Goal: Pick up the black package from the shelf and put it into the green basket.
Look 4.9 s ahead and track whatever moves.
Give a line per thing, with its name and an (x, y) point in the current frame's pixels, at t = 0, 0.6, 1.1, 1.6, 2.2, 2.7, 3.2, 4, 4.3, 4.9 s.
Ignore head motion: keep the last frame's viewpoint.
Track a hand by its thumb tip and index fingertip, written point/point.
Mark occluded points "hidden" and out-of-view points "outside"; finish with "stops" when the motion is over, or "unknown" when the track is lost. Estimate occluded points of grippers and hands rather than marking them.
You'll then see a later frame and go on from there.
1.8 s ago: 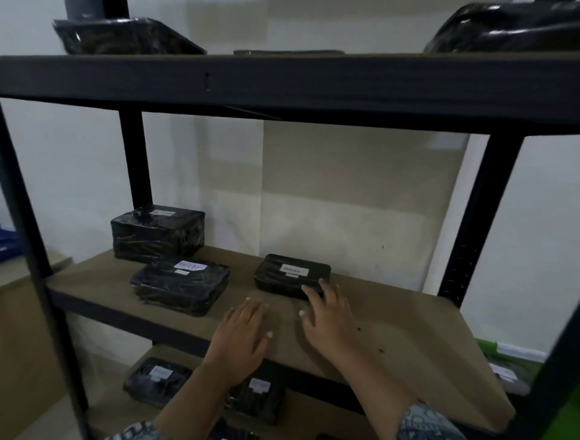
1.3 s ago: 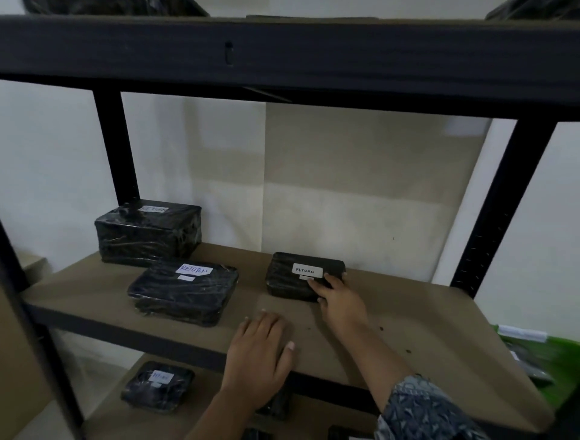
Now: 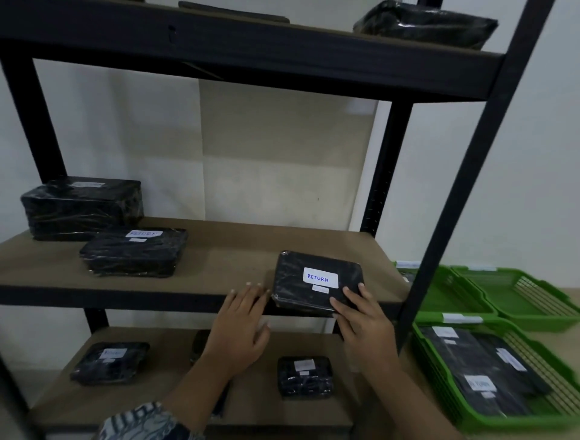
flat black package with RETURN label: (317, 283) (453, 370) (536, 356) (481, 313) (418, 299) stops
left hand: (267, 320)/(264, 292) (374, 390)/(370, 358) (471, 382)/(466, 356) (442, 326)/(434, 304) (412, 307)/(395, 290) (411, 309)/(396, 294) (440, 310)/(417, 292) (477, 364)/(451, 326) (387, 416)/(364, 367) (194, 368)/(173, 322)
right hand: (337, 316)/(333, 303) (480, 422)/(471, 398) (570, 407)/(567, 383) (505, 346)/(501, 328) (437, 318)/(431, 308) (439, 307)/(428, 307) (463, 308)/(443, 300) (474, 353)/(457, 339) (418, 402)/(401, 378) (230, 349)/(223, 313)

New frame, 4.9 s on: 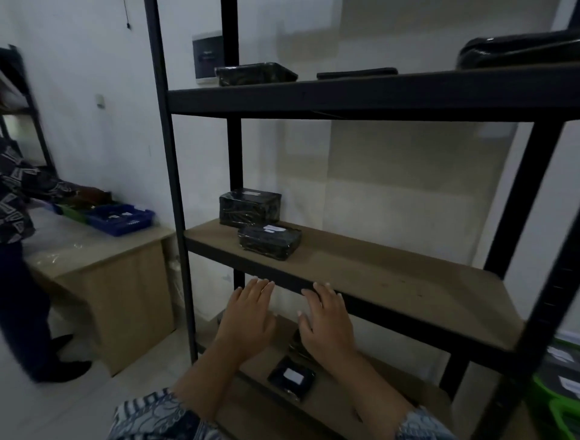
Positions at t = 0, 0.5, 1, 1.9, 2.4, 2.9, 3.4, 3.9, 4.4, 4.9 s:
thick black package with RETURN label: (269, 240) (269, 240) (267, 238) (272, 236) (328, 275) outside outside outside outside outside
left hand: (275, 310)/(271, 279) (239, 250)/(238, 236) (234, 234)/(239, 222) (236, 241)/(243, 242) (286, 270)/(300, 259) (398, 384)/(416, 361) outside outside outside (557, 391)/(531, 361)
right hand: (301, 308)/(304, 285) (270, 250)/(277, 242) (268, 232)/(295, 221) (269, 239)/(302, 226) (329, 281)/(374, 274) outside outside outside outside outside

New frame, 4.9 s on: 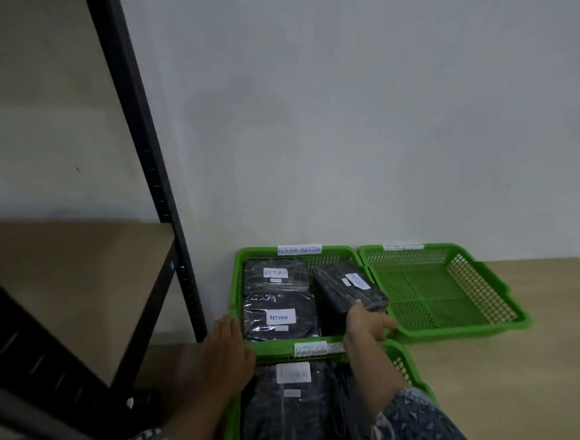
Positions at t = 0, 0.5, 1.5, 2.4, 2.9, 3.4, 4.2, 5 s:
thick black package with RETURN label: (349, 292) (339, 289) (335, 294) stops
left hand: (250, 342)/(236, 313) (252, 339)/(235, 310) (253, 424)/(247, 366) outside outside outside outside outside
right hand: (354, 303)/(376, 317) (342, 295)/(348, 306) (282, 399)/(293, 372) outside outside outside outside outside

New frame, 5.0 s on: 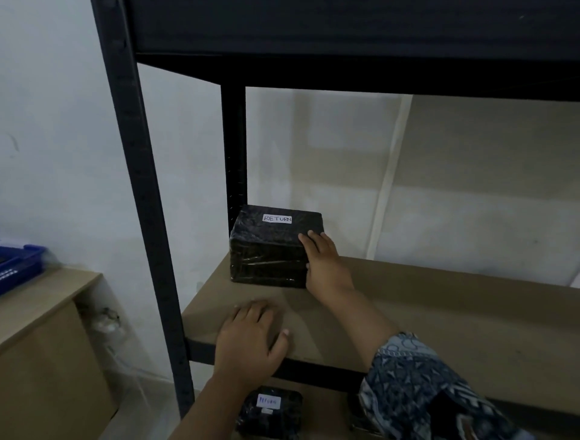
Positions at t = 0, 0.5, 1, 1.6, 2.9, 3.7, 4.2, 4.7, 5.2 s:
left hand: (283, 330)/(275, 315) (280, 328)/(272, 314) (427, 394)/(410, 349) outside outside outside outside outside outside
right hand: (311, 263)/(304, 229) (336, 292)/(339, 254) (480, 397)/(465, 353) outside outside outside outside outside outside

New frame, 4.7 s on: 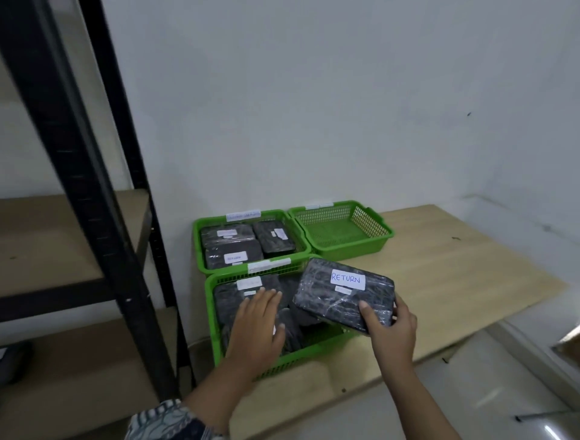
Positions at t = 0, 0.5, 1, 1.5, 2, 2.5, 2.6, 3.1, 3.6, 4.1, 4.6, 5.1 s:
shiny black package with RETURN label: (344, 294) (353, 239) (334, 219) (320, 228) (315, 228) (321, 224) stops
left hand: (280, 321)/(278, 294) (305, 256)/(302, 236) (313, 236)/(306, 220) (315, 242)/(305, 232) (316, 237)/(305, 223) (301, 253)/(288, 242) (294, 264)/(282, 251) (184, 391)/(168, 362) outside outside outside outside
right hand: (362, 302)/(390, 290) (368, 236)/(389, 231) (347, 213)/(360, 209) (331, 221)/(340, 218) (327, 220)/(337, 217) (314, 239)/(313, 236) (304, 251)/(304, 248) (203, 361)/(201, 332) outside/(43, 396) outside outside outside

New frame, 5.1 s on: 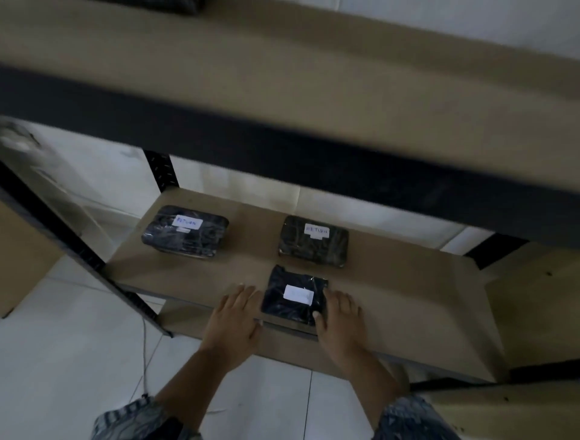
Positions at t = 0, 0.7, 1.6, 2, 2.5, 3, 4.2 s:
greenish-black package with RETURN label: (314, 241) (314, 241) (314, 245) (321, 246) (388, 302) outside outside
left hand: (257, 321)/(256, 298) (254, 310)/(252, 292) (259, 298)/(258, 280) (255, 295)/(251, 279) (296, 329)/(297, 295) outside outside
right hand: (313, 315)/(321, 306) (298, 312)/(319, 291) (319, 257)/(335, 235) (325, 263)/(350, 239) (399, 334)/(439, 302) outside outside

